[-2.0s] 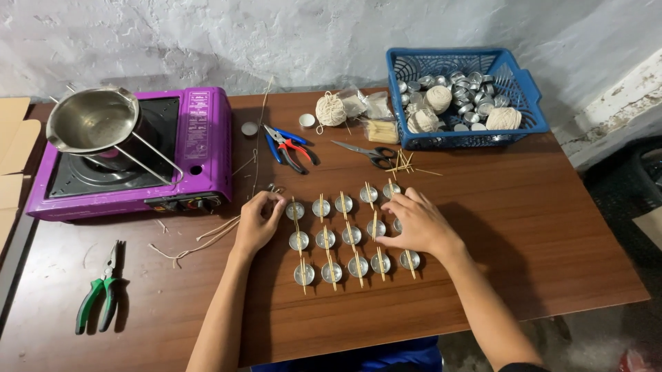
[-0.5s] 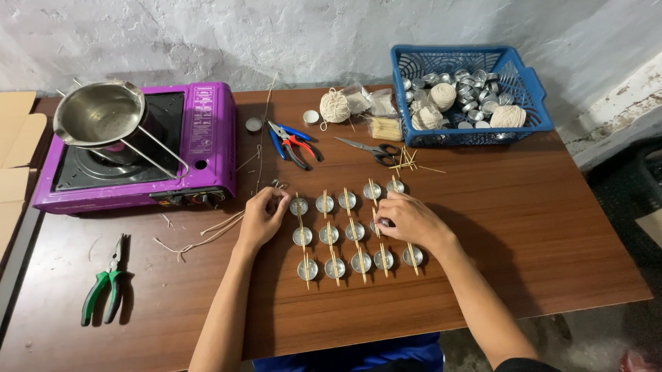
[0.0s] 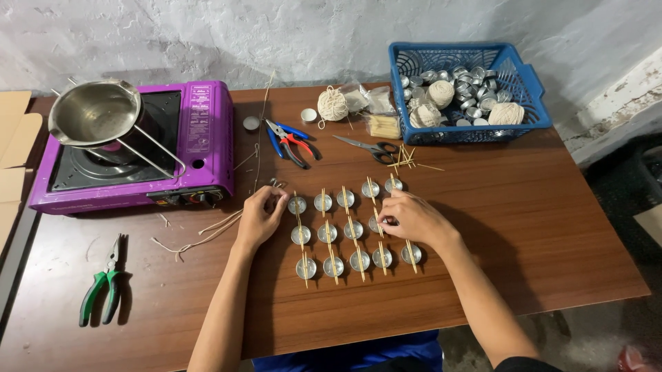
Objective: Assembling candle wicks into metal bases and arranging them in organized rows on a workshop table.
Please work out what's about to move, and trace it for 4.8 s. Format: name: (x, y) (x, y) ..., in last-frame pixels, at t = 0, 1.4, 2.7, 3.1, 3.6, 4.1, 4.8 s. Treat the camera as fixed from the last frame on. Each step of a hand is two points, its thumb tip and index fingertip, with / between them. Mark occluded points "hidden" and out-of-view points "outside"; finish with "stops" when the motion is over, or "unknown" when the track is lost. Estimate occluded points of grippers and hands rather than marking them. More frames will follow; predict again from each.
right hand: (382, 228)/(385, 225) (356, 228)/(359, 227) (366, 252)/(366, 249) (365, 262)/(370, 258) (365, 259)/(372, 258) (364, 261)/(369, 256) (425, 246)/(425, 240)

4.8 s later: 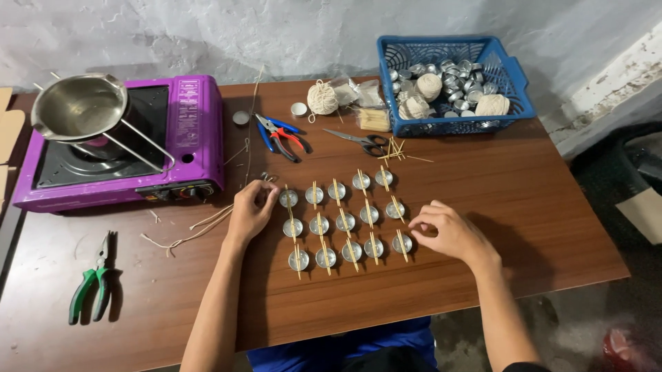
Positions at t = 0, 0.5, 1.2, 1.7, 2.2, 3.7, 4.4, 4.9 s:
right hand: (416, 236)/(416, 231) (410, 225)/(408, 222) (404, 209)/(404, 208) (404, 207)/(404, 207) (404, 209)/(405, 207) (361, 220)/(363, 215) (344, 223)/(354, 220) (349, 221)/(358, 220)

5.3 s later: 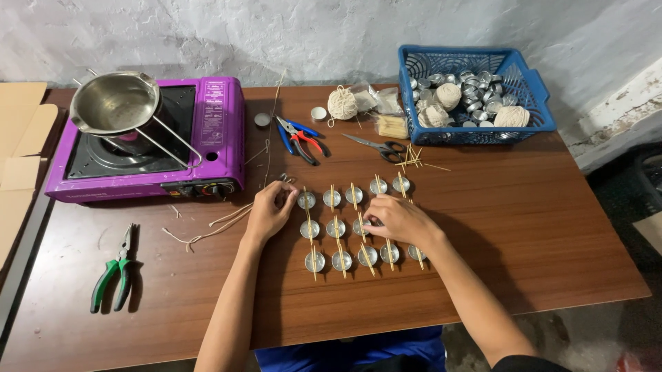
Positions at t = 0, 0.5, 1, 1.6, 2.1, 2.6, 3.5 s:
left hand: (296, 194)/(295, 191) (297, 193)/(296, 190) (298, 193)/(296, 190) (298, 194)/(296, 191) (295, 193)/(292, 192) (284, 190)/(288, 195) (284, 212)/(276, 216)
right hand: (367, 228)/(374, 223) (371, 259)/(379, 255) (376, 258)/(382, 256) (379, 249)/(384, 245) (445, 192)/(447, 201) (435, 204)/(440, 206) (428, 212)/(429, 191)

